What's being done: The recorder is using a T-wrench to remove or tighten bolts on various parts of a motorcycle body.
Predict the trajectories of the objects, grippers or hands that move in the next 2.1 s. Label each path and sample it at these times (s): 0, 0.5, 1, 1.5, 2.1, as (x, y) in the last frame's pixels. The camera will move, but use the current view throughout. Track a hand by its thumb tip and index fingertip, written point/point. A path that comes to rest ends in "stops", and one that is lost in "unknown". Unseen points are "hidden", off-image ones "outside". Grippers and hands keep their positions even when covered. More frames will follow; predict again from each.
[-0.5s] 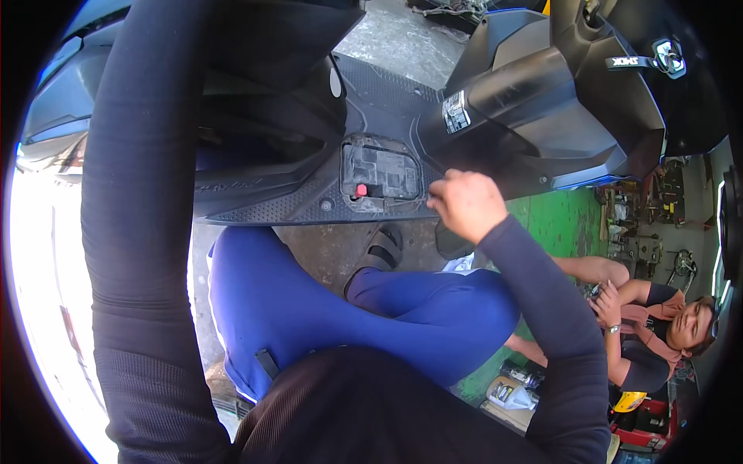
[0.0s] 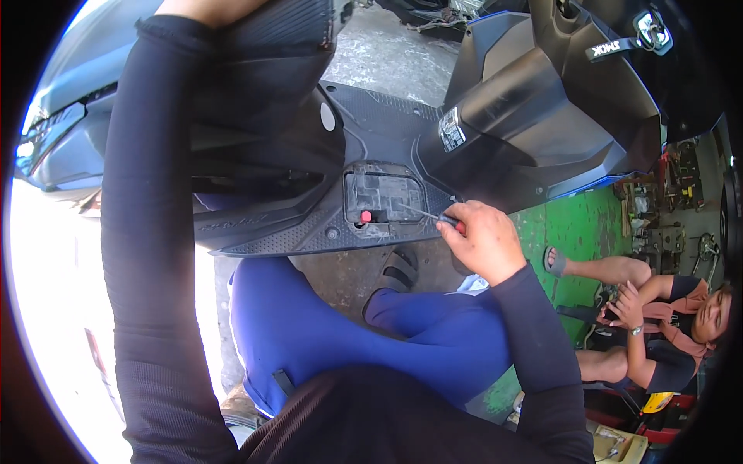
red and black handled screwdriver: (445, 220) (498, 268) (496, 264) (495, 261) (485, 297)
right hand: (456, 228)/(459, 222) (502, 281)/(503, 269) (449, 304)/(448, 299) (508, 278)/(503, 263) (490, 300)/(485, 294)

